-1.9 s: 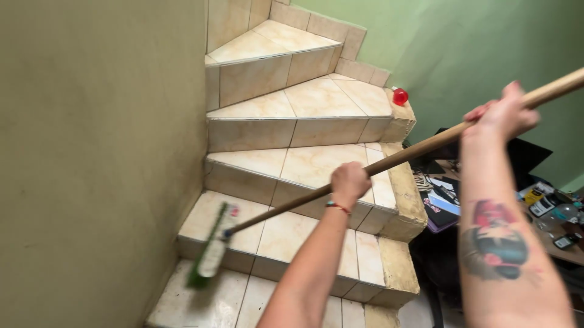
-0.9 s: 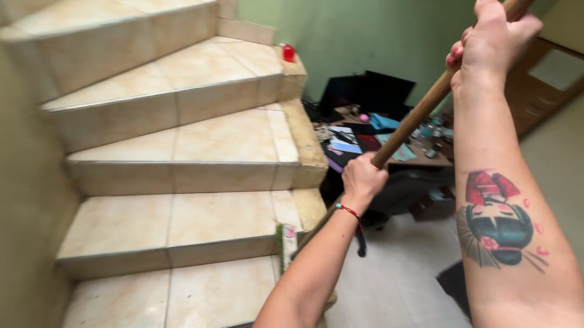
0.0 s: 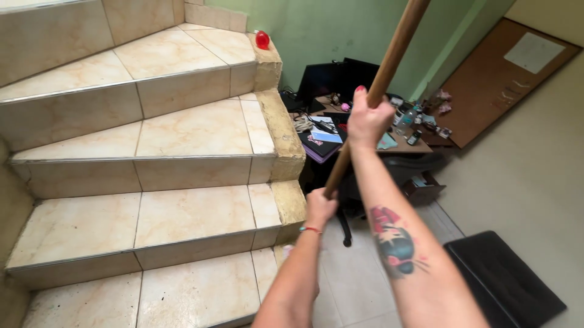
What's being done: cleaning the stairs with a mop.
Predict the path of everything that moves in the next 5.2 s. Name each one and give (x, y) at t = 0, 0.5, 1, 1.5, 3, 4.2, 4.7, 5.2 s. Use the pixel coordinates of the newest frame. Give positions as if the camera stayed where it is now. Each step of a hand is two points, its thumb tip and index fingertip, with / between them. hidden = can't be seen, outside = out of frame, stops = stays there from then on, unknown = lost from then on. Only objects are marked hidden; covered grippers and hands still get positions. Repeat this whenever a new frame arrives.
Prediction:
wooden-handled broom with green bristles: (337, 173) (226, 167) (80, 204) (34, 215) (32, 244) (301, 225) (319, 228) (231, 243)
left hand: (336, 192)/(334, 192) (231, 181)/(232, 185) (94, 215)/(97, 217) (54, 224)/(55, 230) (59, 244)/(56, 247) (297, 234)/(284, 232) (325, 230)/(320, 225) (225, 248)/(223, 246)
right hand: (362, 87)/(359, 101) (234, 53)/(240, 69) (102, 79)/(105, 92) (27, 97)/(37, 121) (24, 121)/(38, 139) (455, 116)/(445, 129) (375, 128)/(376, 142) (321, 160)/(318, 175)

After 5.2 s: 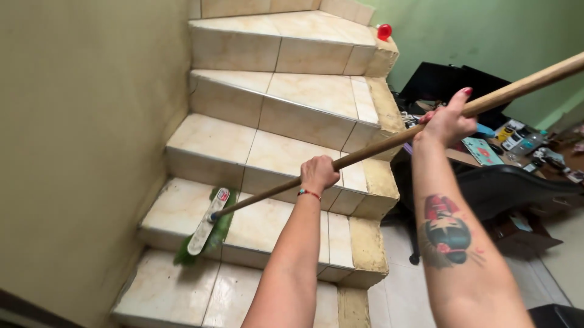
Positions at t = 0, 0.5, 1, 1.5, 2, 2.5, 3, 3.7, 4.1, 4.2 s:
wooden-handled broom with green bristles: (348, 160) (319, 161) (325, 158) (314, 147) (296, 140) (299, 145) (303, 151) (285, 160) (279, 170) (289, 176)
left hand: (334, 171)/(332, 170) (307, 172)/(304, 170) (309, 167)/(305, 166) (298, 159)/(296, 158) (287, 149)/(284, 148) (286, 156)/(283, 155) (291, 161)/(288, 160) (271, 172)/(269, 172) (272, 181)/(272, 180) (279, 187)/(278, 186)
right hand: (471, 85)/(458, 106) (436, 97)/(425, 113) (435, 99)/(427, 115) (427, 82)/(417, 99) (412, 64)/(405, 82) (416, 73)/(402, 94) (425, 73)/(417, 93) (396, 80)/(388, 101) (398, 72)/(390, 89) (419, 76)/(408, 97)

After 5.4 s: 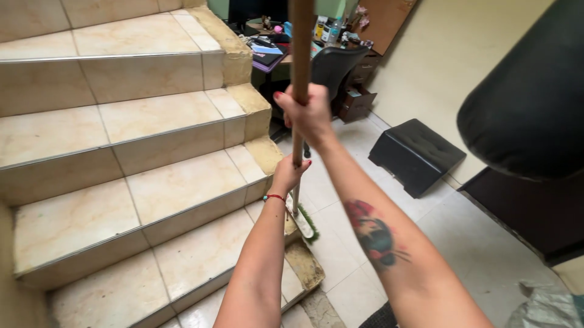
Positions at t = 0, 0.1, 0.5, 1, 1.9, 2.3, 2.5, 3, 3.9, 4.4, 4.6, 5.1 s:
wooden-handled broom with green bristles: (297, 150) (290, 151) (211, 134) (159, 191) (120, 180) (118, 183) (113, 187) (112, 187) (116, 228) (125, 237) (77, 262) (37, 292)
left hand: (311, 163)/(303, 165) (301, 163)/(296, 164) (221, 154)/(216, 158) (165, 206)/(164, 209) (130, 197)/(131, 199) (127, 200)/(127, 203) (124, 201)/(123, 206) (124, 201)/(127, 208) (137, 224)/(125, 233) (147, 215)/(134, 221) (116, 226)/(110, 238) (108, 251)/(101, 248)
right hand: (277, 94)/(286, 104) (261, 87)/(272, 106) (206, 2)/(212, 25) (214, 37)/(210, 42) outside/(142, 13) (131, 4)/(138, 21) (125, 11)/(130, 21) (111, 10)/(112, 20) (133, 105)/(138, 132) (97, 62)/(126, 107) outside unknown

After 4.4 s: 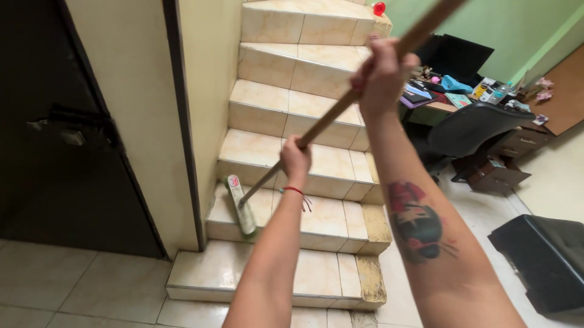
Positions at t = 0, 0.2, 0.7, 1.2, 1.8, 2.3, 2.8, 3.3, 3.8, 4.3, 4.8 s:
wooden-handled broom with green bristles: (311, 134) (290, 134) (274, 137) (255, 143) (258, 146) (260, 142) (264, 142) (266, 141) (253, 152) (283, 84) (256, 102)
left hand: (308, 141)/(301, 142) (294, 139)/(286, 145) (279, 153)/(276, 150) (269, 146)/(261, 153) (274, 152)/(265, 158) (270, 153)/(263, 161) (273, 154)/(266, 162) (278, 155)/(268, 159) (266, 164)/(256, 164) (299, 98)/(284, 105) (268, 119)/(260, 118)
right hand: (376, 39)/(373, 59) (314, 43)/(317, 66) (294, 17)/(296, 55) (245, 46)/(256, 87) (254, 69)/(257, 99) (257, 43)/(263, 79) (266, 53)/(268, 85) (272, 43)/(272, 82) (243, 57)/(249, 100) outside (240, 7)/(246, 43)

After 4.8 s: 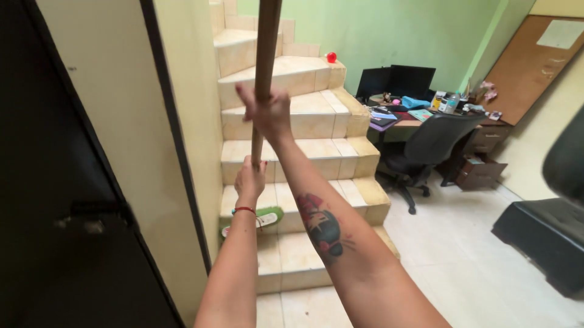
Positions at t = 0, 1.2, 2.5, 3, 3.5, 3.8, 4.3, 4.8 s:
wooden-handled broom with green bristles: (256, 149) (258, 122) (300, 143) (326, 140) (315, 117) (277, 139) (318, 142) (395, 172)
left hand: (266, 161)/(258, 162) (268, 129)/(263, 139) (307, 150)/(303, 154) (330, 149)/(327, 150) (321, 133)/(313, 139) (283, 145)/(280, 149) (324, 155)/(318, 161) (399, 185)/(388, 190)
right hand: (238, 84)/(246, 107) (250, 63)/(253, 84) (299, 99)/(302, 116) (320, 108)/(322, 120) (317, 53)/(316, 72) (274, 97)/(277, 112) (323, 76)/(325, 93) (413, 95)/(412, 107)

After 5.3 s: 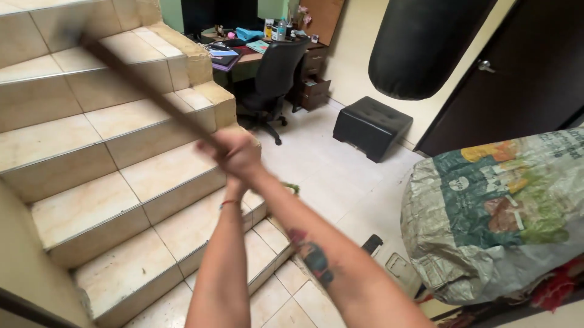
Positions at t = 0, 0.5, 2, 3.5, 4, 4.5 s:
wooden-handled broom with green bristles: (233, 166) (103, 209) (72, 273) (209, 227) (324, 207) (217, 244)
left hand: (259, 152)/(254, 146) (137, 199)/(128, 191) (106, 256)/(100, 257) (221, 239)/(217, 232) (330, 203)/(322, 203) (245, 237)/(228, 219)
right hand: (200, 148)/(202, 148) outside/(26, 215) outside/(26, 279) (168, 168)/(188, 188) (313, 151)/(318, 170) (167, 259)/(187, 259)

